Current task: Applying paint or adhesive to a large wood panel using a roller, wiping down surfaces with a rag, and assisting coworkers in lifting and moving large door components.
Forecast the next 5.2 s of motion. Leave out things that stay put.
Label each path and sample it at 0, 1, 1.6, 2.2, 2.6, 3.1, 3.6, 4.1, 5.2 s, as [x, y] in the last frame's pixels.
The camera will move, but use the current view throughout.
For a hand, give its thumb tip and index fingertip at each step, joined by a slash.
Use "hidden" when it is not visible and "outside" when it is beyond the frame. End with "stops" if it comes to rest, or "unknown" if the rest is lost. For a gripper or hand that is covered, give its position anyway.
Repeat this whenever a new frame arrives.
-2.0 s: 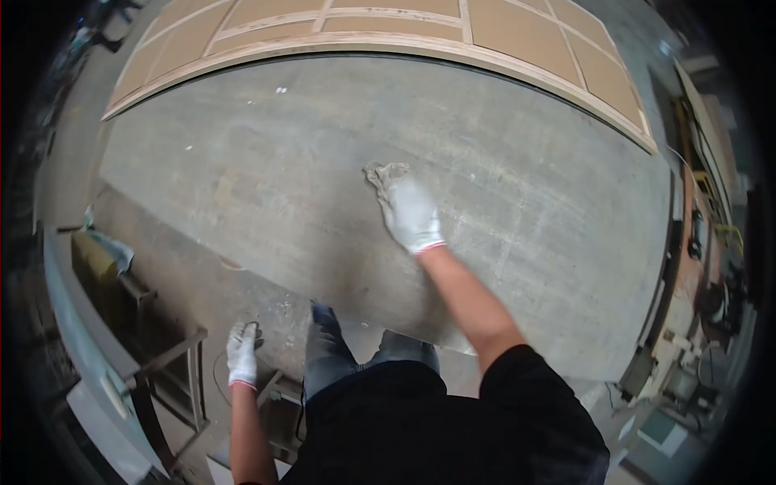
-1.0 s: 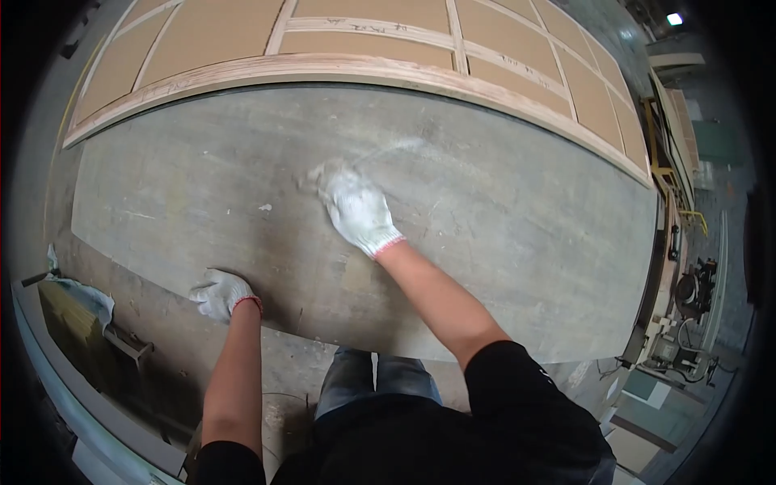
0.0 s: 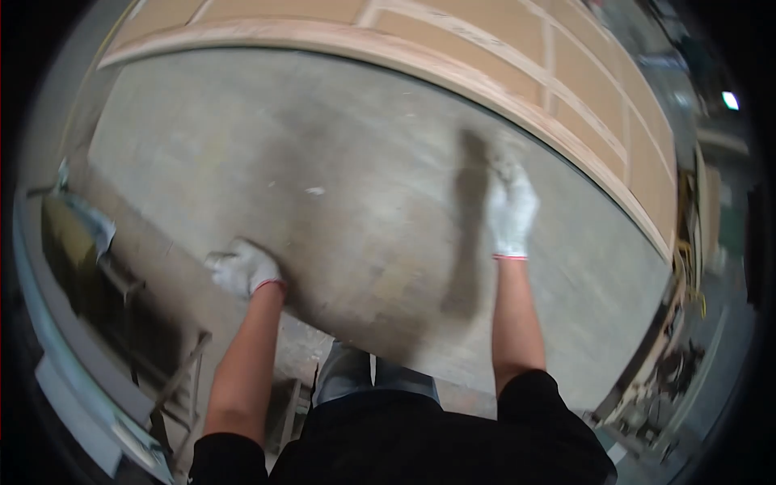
crumpled beige rag: [504, 158] [289, 184] [186, 139] [122, 83] [158, 140] [109, 148] [93, 226] [134, 93] hidden
large wood-framed door panel: [497, 42] [497, 42] [497, 42] [497, 42] [497, 42] [497, 42] outside outside outside
left hand: [227, 244]/[210, 261] [247, 276]/[229, 261] [183, 251]/[186, 243] [135, 228]/[141, 225] [112, 223]/[118, 223] [125, 84]/[126, 93] [148, 9]/[165, 15] outside outside
right hand: [474, 164]/[469, 147] [296, 214]/[294, 197] [181, 157]/[181, 128] [120, 104]/[123, 89] [152, 167]/[162, 161] [103, 161]/[113, 148] [93, 228]/[101, 224] [134, 87]/[145, 83] [136, 93]/[144, 97]

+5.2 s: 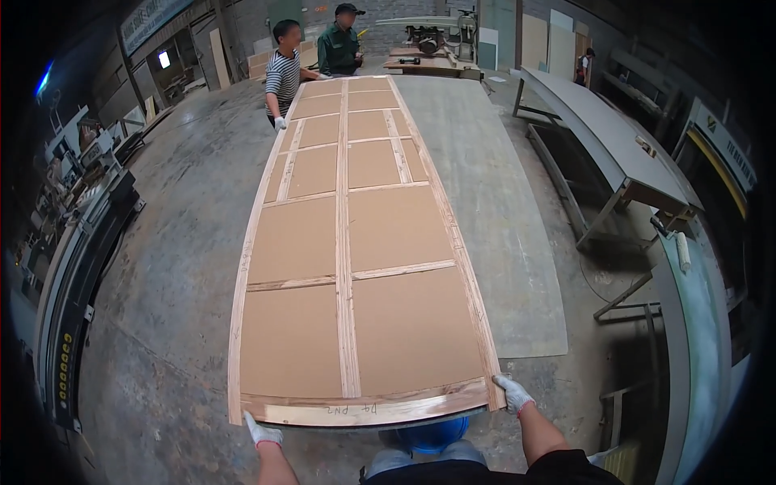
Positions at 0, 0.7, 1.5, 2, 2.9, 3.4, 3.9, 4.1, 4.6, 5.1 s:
crumpled beige rag: hidden [526, 418] [513, 432] [514, 435] [547, 428] [605, 373] [568, 249] [529, 236] [489, 182] [481, 167]
large wood-framed door panel: [343, 188] [338, 190] [337, 192] [336, 192] [330, 189] [322, 202] stops
left hand: [241, 410]/[255, 403] [248, 418]/[264, 409] [251, 415]/[267, 406] [251, 414]/[267, 405] [253, 417]/[254, 424] [530, 325]/[517, 310] [537, 333]/[520, 315] [542, 334]/[523, 316] [534, 249]/[517, 239] [524, 230]/[505, 224]
right hand: [494, 377]/[489, 379] [542, 402]/[527, 403] [528, 418]/[515, 419] [528, 421]/[515, 422] [562, 418]/[554, 415] [612, 367]/[606, 361] [572, 262]/[569, 253] [538, 244]/[531, 234] [498, 184]/[493, 181] [491, 169]/[489, 170]

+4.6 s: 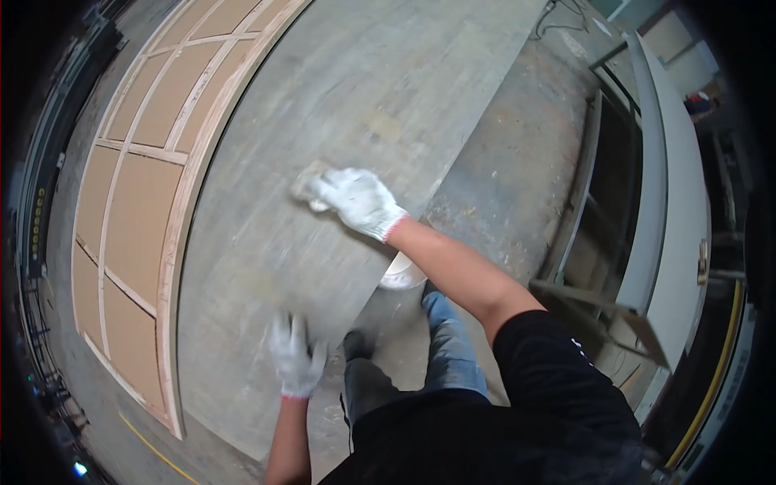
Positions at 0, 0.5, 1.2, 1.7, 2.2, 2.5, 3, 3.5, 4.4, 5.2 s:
crumpled beige rag: [312, 184] [337, 132] [342, 105] outside [561, 4] outside outside outside outside [526, 32]
left hand: [320, 345]/[296, 317] [346, 297]/[312, 270] [339, 298]/[308, 273] [452, 63]/[429, 52] [453, 64]/[432, 49] [487, 26]/[472, 8] [492, 36]/[466, 19] [494, 37]/[466, 21] [593, 153]/[589, 160] [588, 176]/[586, 181]
right hand: [337, 194]/[327, 182] [367, 142]/[359, 144] [362, 98]/[357, 99] [511, 7]/[505, 4] [555, 9]/[552, 7] outside outside outside outside [525, 30]/[517, 33]

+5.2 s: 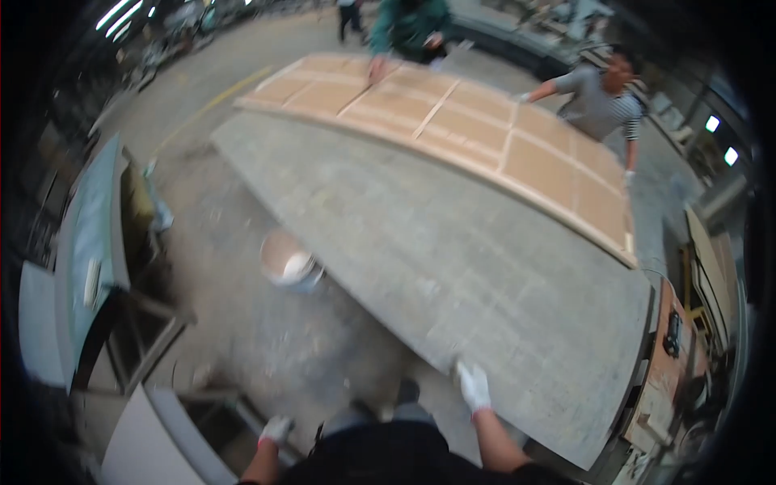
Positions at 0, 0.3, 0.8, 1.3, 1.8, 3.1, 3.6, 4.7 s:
crumpled beige rag: [462, 367] [406, 150] hidden hidden hidden hidden hidden hidden
large wood-framed door panel: [443, 109] [443, 109] [443, 109] [443, 109] [443, 109] [328, 68] [311, 78] [316, 83]
left hand: [292, 424]/[289, 424] [280, 426]/[288, 434] [204, 365]/[210, 370] [165, 255]/[170, 262] [178, 149]/[177, 151] [333, 63]/[337, 70] [308, 73]/[311, 81] [305, 73]/[308, 80]
right hand: [460, 361]/[460, 357] [341, 171]/[329, 237] [251, 235]/[242, 258] [225, 153]/[222, 162] [247, 111]/[252, 124] [239, 109]/[241, 114] [218, 124]/[219, 131] [216, 128]/[217, 130]

